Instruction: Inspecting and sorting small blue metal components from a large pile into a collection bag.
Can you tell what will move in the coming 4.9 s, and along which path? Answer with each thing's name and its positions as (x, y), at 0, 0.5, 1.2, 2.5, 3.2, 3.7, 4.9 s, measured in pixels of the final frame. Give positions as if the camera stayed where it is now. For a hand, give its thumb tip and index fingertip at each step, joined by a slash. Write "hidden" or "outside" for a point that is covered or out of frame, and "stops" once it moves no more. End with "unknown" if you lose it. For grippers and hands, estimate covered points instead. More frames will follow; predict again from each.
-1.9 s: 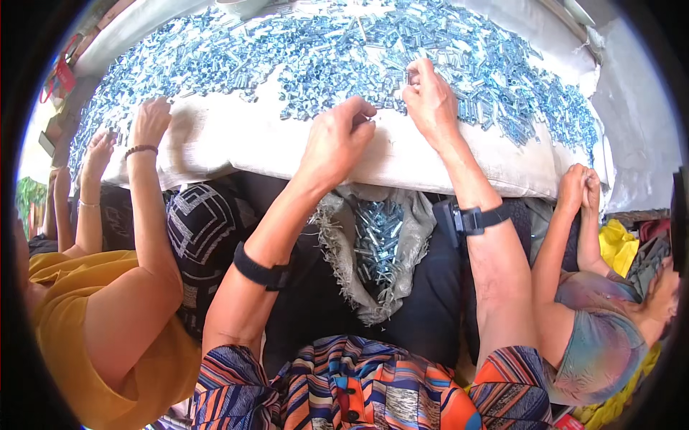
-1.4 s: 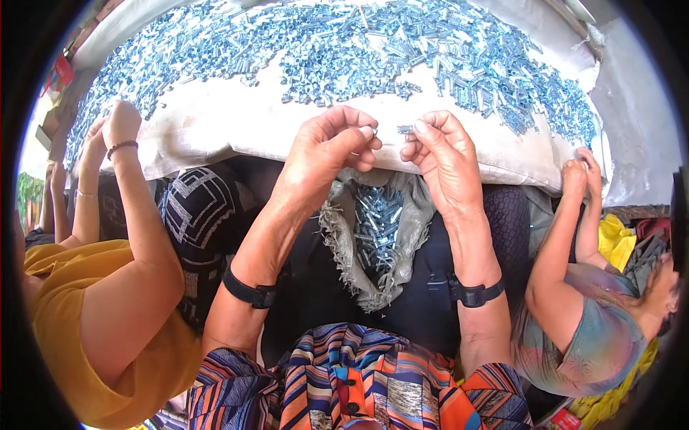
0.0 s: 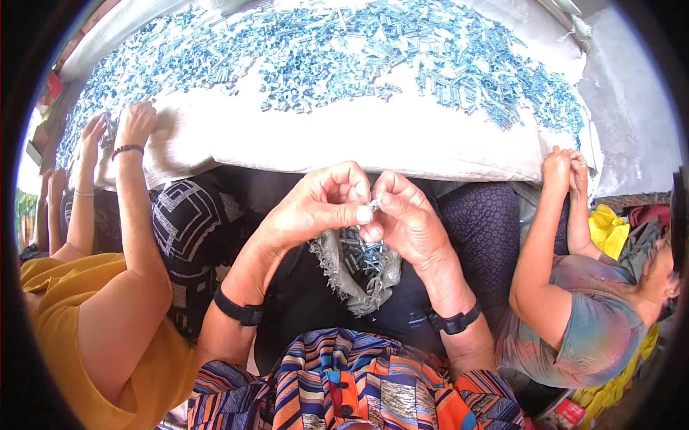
blue metal sleeve: hidden (419, 78) (416, 95) (377, 176) (372, 194) hidden hidden
left hand: (371, 210)/(360, 203) (366, 116)/(361, 108) (379, 96)/(372, 90) (370, 172)/(368, 169) (360, 193)/(361, 189) (379, 48)/(364, 28) (389, 133)/(385, 89)
right hand: (394, 189)/(388, 200) (418, 83)/(421, 77) (427, 91)/(422, 87) (393, 167)/(384, 173) (388, 187)/(381, 194) (466, 64)/(478, 56) (392, 96)/(402, 75)

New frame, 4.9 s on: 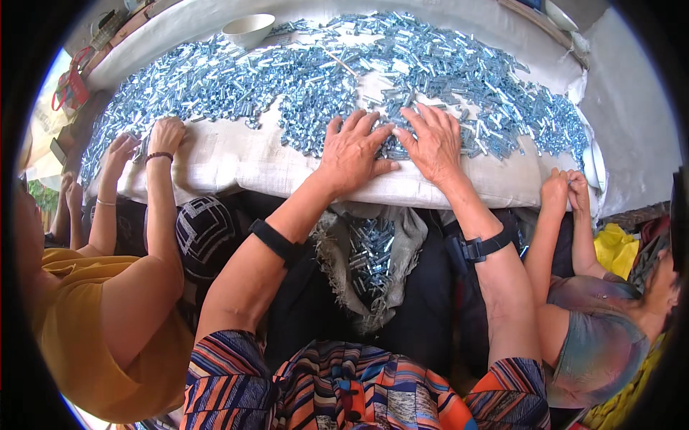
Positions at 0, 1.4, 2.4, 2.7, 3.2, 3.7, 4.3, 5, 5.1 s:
blue metal sleeve: hidden (386, 123) (371, 186) (362, 199) (367, 238) hidden hidden hidden hidden
small metal nut: hidden hidden (330, 169) (351, 195) hidden hidden hidden hidden hidden
blue metal sleeve: hidden hidden hidden hidden hidden hidden (415, 154) (376, 212) (378, 213)
left hand: (396, 166)/(392, 126) (313, 173)/(306, 165) (323, 169)/(324, 168) (344, 193)/(347, 191) (354, 234)/(358, 230) (319, 171)/(314, 162) (323, 164)/(320, 156) (363, 211)/(369, 205) (365, 212)/(370, 207)
right hand: (398, 132)/(408, 112) (389, 136)/(394, 129) (386, 187)/(382, 186) (381, 199)/(376, 199) (384, 230)/(377, 236) (406, 169)/(406, 164) (406, 154)/(408, 148) (387, 212)/(382, 209) (390, 214)/(386, 211)

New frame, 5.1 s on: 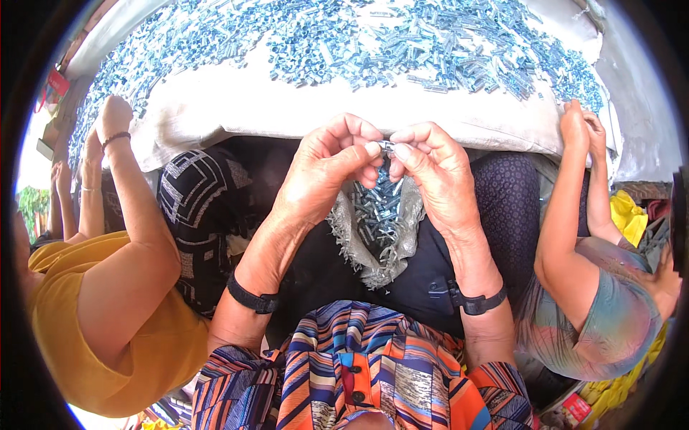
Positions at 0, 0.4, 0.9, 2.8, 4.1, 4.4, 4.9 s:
blue metal sleeve: (388, 146) (390, 176) hidden hidden hidden hidden hidden
blue metal sleeve: hidden hidden hidden hidden (424, 67) (401, 111) (375, 134)
small metal nut: hidden hidden hidden hidden hidden (360, 109) (362, 132)
left hand: (372, 144)/(377, 139) (388, 181)/(379, 174) (343, 140)/(338, 139) (367, 146)/(365, 147) (360, 85)/(348, 80) (350, 106)/(357, 103) (354, 129)/(356, 128)
right hand: (401, 148)/(397, 144) (403, 168)/(398, 176) (443, 117)/(445, 113) (408, 146)/(401, 149) (425, 75)/(425, 62) (422, 101)/(414, 102) (398, 132)/(395, 130)

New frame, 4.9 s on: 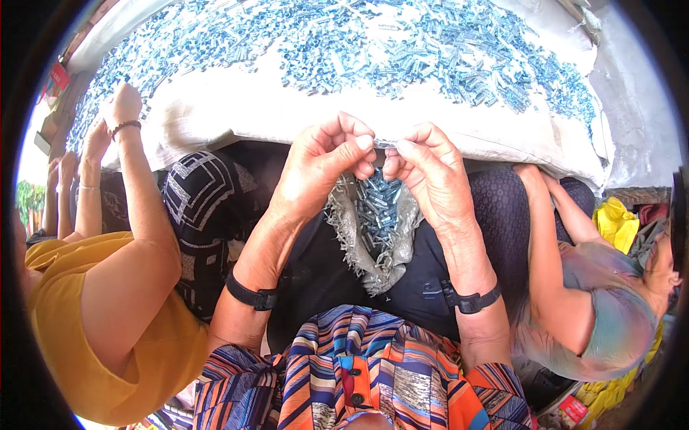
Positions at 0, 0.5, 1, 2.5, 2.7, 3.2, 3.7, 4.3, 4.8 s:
blue metal sleeve: (385, 144) (385, 164) hidden hidden hidden hidden hidden hidden hidden
blue metal sleeve: hidden hidden hidden (398, 142) (391, 142) (387, 151) (389, 186) (395, 170) hidden
left hand: (367, 138)/(367, 137) (374, 162)/(376, 152) (356, 135)/(351, 132) (369, 130)/(372, 130) (370, 138)/(372, 133) (373, 158)/(373, 152) (381, 189)/(378, 187) (387, 169)/(389, 170) (315, 103)/(300, 97)
right hand: (407, 143)/(404, 141) (401, 163)/(396, 164) (436, 121)/(436, 116) (405, 135)/(400, 128) (417, 127)/(413, 129) (408, 147)/(403, 149) (404, 175)/(399, 180) (411, 162)/(405, 169) (405, 95)/(409, 94)

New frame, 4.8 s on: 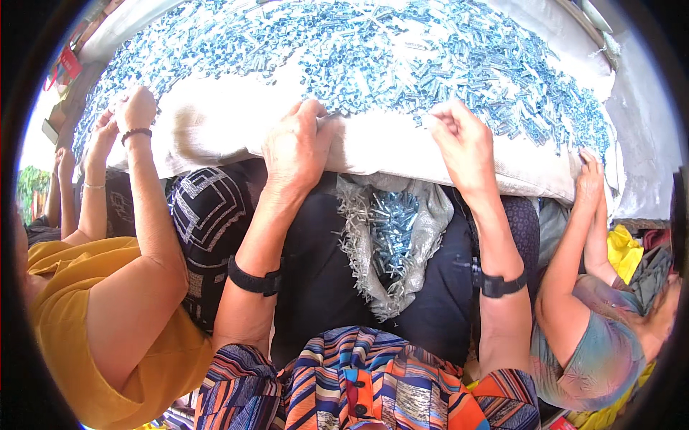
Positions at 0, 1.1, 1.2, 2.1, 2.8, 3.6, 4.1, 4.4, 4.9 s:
blue metal sleeve: hidden (409, 98) (415, 100) (387, 160) (395, 186) (401, 228) (392, 214) hidden hidden
left hand: (335, 124)/(319, 116) (334, 114)/(319, 108) (329, 111)/(317, 107) (359, 150)/(367, 146) (375, 179)/(381, 176) (386, 230)/(392, 223) (374, 202)/(381, 189) (295, 112)/(291, 103) (297, 104)/(292, 97)
right hand: (430, 123)/(434, 122) (409, 100)/(413, 92) (411, 104)/(416, 96) (406, 163)/(400, 158) (419, 189)/(411, 186) (421, 219)/(412, 221) (415, 208)/(404, 209) (416, 184)/(419, 183) (373, 88)/(380, 81)

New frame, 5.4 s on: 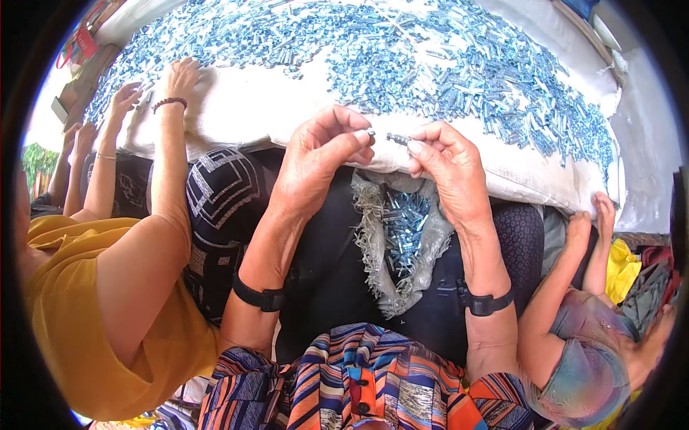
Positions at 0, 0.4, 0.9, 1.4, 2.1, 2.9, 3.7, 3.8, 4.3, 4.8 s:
blue metal sleeve: (398, 139) (406, 169) (410, 178) (410, 204) hidden hidden hidden hidden hidden hidden
small metal nut: (371, 133) (393, 165) (399, 172) hidden hidden hidden hidden hidden hidden hidden
blue metal sleeve: hidden hidden hidden hidden hidden (459, 124) (427, 166) (430, 170) (419, 221) hidden
left hand: (363, 134)/(364, 128) (382, 159)/(387, 159) (387, 169)/(392, 166) (399, 197)/(401, 191) (353, 127)/(348, 116) (361, 110)/(353, 110) (408, 162)/(411, 159) (412, 166)/(413, 164) (416, 231)/(416, 210) (362, 122)/(358, 113)
right hand: (413, 145)/(410, 141) (423, 174)/(420, 169) (427, 189)/(424, 182) (425, 204)/(420, 203) (440, 98)/(432, 86) (459, 127)/(459, 116) (450, 168)/(444, 164) (454, 169)/(447, 168) (442, 203)/(434, 212) (433, 85)/(428, 71)

